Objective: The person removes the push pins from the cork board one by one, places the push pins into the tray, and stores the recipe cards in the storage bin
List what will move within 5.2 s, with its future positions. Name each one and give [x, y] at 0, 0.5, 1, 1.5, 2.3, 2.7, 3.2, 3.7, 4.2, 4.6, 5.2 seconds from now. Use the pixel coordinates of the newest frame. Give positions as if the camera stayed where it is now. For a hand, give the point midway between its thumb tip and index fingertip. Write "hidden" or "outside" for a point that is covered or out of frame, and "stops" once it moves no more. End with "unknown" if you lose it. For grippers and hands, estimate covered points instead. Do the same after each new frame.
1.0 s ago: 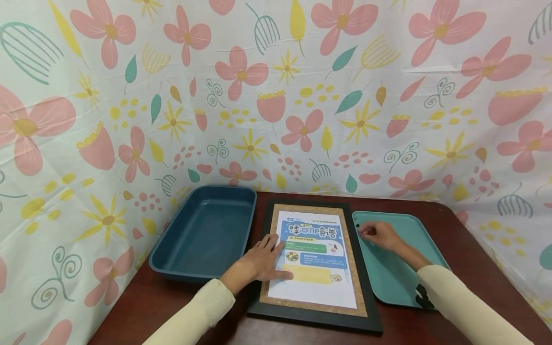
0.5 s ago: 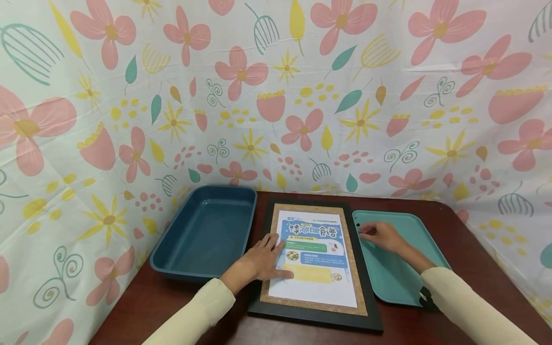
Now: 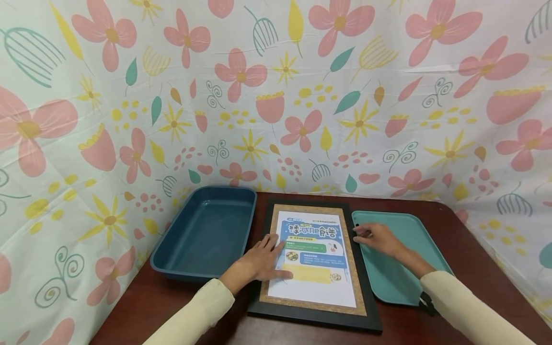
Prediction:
stack of printed recipe cards: [312, 257] [312, 257] [312, 257] [312, 257] [312, 257] [314, 258] [314, 254] [312, 250] [304, 238] [275, 222] [228, 212]
right hand: [363, 235] [358, 241] [355, 246] stops

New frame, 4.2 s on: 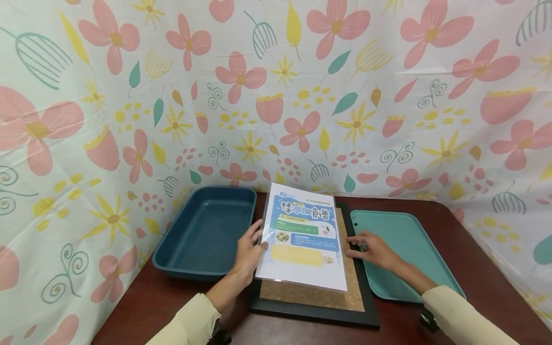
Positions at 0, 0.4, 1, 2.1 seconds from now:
stack of printed recipe cards: [303, 236] [275, 220] [229, 211] [211, 222]
left hand: [272, 231] [247, 219] [204, 209] [187, 216]

